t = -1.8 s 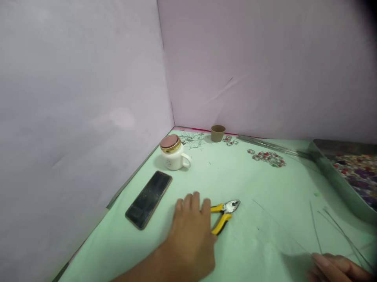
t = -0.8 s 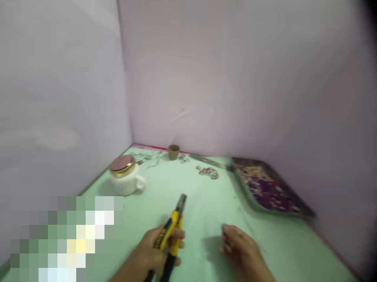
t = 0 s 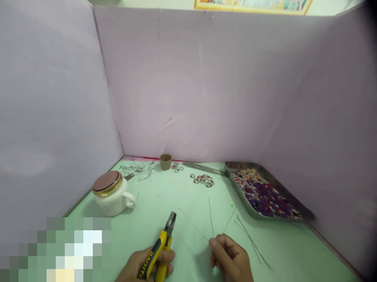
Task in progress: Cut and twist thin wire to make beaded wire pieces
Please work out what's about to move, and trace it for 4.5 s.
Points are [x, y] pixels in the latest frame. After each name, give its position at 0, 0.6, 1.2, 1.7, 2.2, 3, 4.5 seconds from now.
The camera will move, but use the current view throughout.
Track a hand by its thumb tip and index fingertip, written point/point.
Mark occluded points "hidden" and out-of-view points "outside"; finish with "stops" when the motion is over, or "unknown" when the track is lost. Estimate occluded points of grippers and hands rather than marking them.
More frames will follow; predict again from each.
yellow and black pliers: hidden hidden [160, 243] [160, 243] [159, 241] hidden [149, 230]
thin three-strand twisted wire piece: [213, 233] [212, 234] [210, 238] [209, 240] [215, 238] [212, 245] [208, 279]
right hand: [211, 239]/[216, 256] [210, 238]/[214, 256] [209, 241]/[215, 262] [206, 244]/[212, 262] [215, 242]/[221, 259] [210, 249]/[216, 264] outside

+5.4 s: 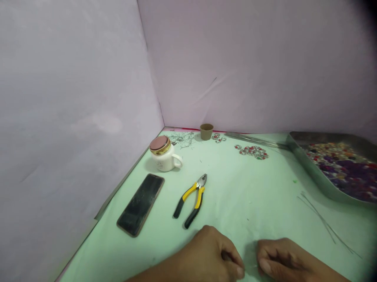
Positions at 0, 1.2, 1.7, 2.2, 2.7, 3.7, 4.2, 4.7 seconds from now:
thin three-strand twisted wire piece: hidden [254, 261] [251, 256] [250, 253] [244, 253] hidden hidden hidden
left hand: [239, 273]/[246, 277] [249, 255]/[255, 256] [245, 253]/[250, 254] [247, 247]/[248, 251] [244, 239]/[243, 245] unknown
right hand: [255, 260]/[271, 276] [265, 263]/[248, 229] [262, 259]/[250, 241] [253, 250]/[253, 249] [258, 252]/[256, 253] [365, 170]/[354, 166] [349, 175]/[336, 170] [369, 166]/[361, 166]

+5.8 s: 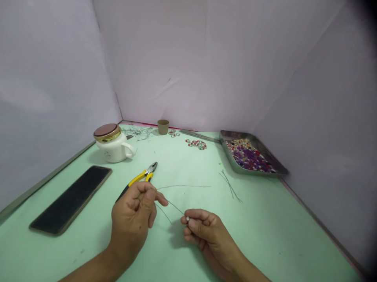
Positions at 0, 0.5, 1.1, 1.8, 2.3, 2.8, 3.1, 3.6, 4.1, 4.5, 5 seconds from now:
thin three-strand twisted wire piece: [160, 195] [162, 198] [165, 199] [180, 240] [183, 236] [183, 233] [179, 240] [199, 206] [183, 214] [184, 216] [193, 205]
small white bead: [188, 219] [188, 220] [184, 225] [180, 235] [183, 232] [183, 229] [181, 237] [182, 228] [184, 219] hidden hidden
left hand: [153, 189]/[153, 193] [155, 193]/[157, 197] [164, 191]/[165, 201] [179, 227]/[179, 235] [185, 226]/[182, 237] [184, 236]/[180, 242] [176, 248]/[176, 255] [178, 204]/[181, 203] [183, 211]/[182, 221] [180, 215]/[180, 225] [175, 195]/[173, 210]
right hand: [189, 222]/[186, 215] [188, 222]/[186, 216] [186, 224]/[183, 221] [197, 218]/[192, 218] [186, 232]/[184, 233] [185, 227]/[186, 234] [182, 237]/[177, 225] [202, 206]/[202, 210] [185, 221]/[185, 219] [180, 225]/[180, 232] [190, 212]/[189, 216]

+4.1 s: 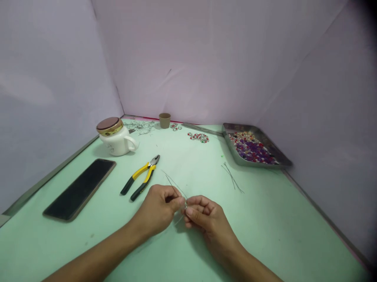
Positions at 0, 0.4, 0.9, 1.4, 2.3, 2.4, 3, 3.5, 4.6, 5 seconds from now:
thin three-strand twisted wire piece: [185, 202] [186, 204] [195, 194] [196, 191] [185, 207] [185, 206] [186, 205] [184, 190] [187, 201] [187, 203]
left hand: [185, 199]/[184, 209] [182, 204]/[182, 212] [176, 185]/[175, 199] [183, 197]/[185, 193] [174, 186]/[176, 191] [173, 185]/[175, 190] [168, 177]/[174, 168] [177, 206]/[185, 213] [184, 206]/[186, 214] [184, 206]/[185, 215]
right hand: [186, 209]/[187, 207] [182, 212]/[182, 219] [192, 200]/[191, 204] [193, 194]/[191, 199] [186, 212]/[183, 218] [187, 213]/[183, 218] [183, 215]/[184, 221] [185, 211]/[187, 219] [187, 207]/[185, 206] [187, 208]/[186, 210]

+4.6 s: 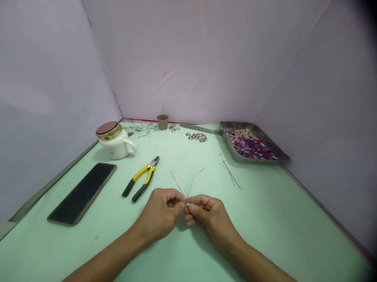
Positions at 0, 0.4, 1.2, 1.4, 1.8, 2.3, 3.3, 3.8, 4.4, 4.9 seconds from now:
left hand: [184, 204]/[186, 212] [184, 204]/[185, 213] [179, 204]/[180, 213] [186, 205]/[184, 214] [181, 197]/[184, 201] [187, 204]/[187, 210] [185, 198]/[180, 202] [186, 205]/[184, 209] stops
right hand: [187, 205]/[185, 204] [187, 206]/[186, 208] [189, 214]/[185, 223] [186, 214]/[189, 223] [189, 201]/[190, 202] [186, 206]/[188, 207] [191, 203]/[186, 206] [189, 206]/[187, 210] [186, 211]/[187, 220] [187, 211]/[185, 218]

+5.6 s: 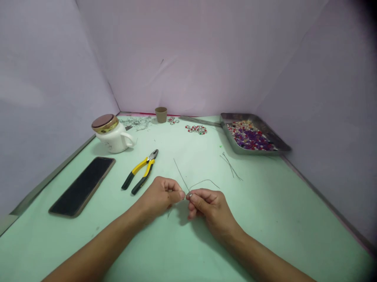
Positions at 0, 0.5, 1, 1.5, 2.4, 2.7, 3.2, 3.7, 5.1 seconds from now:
thin three-strand twisted wire piece: [188, 193] [188, 197] [190, 190] [187, 195] [187, 188] [190, 190] [193, 195] [196, 193] [196, 188]
small white bead: [188, 197] hidden hidden hidden [188, 192] [191, 193] [194, 196] [197, 193] [197, 188]
left hand: [184, 194]/[181, 201] [182, 196]/[183, 202] [183, 187]/[190, 184] [187, 198]/[185, 202] [185, 189]/[182, 190] [189, 192]/[189, 195] [189, 196]/[188, 202] [194, 192]/[191, 196] [193, 190]/[193, 197]
right hand: [189, 195]/[187, 201] [191, 204]/[190, 219] [191, 194]/[189, 202] [188, 199]/[188, 208] [194, 200]/[191, 190] [197, 197]/[189, 193] [196, 196]/[198, 202] [201, 186]/[196, 197] [201, 184]/[199, 190]

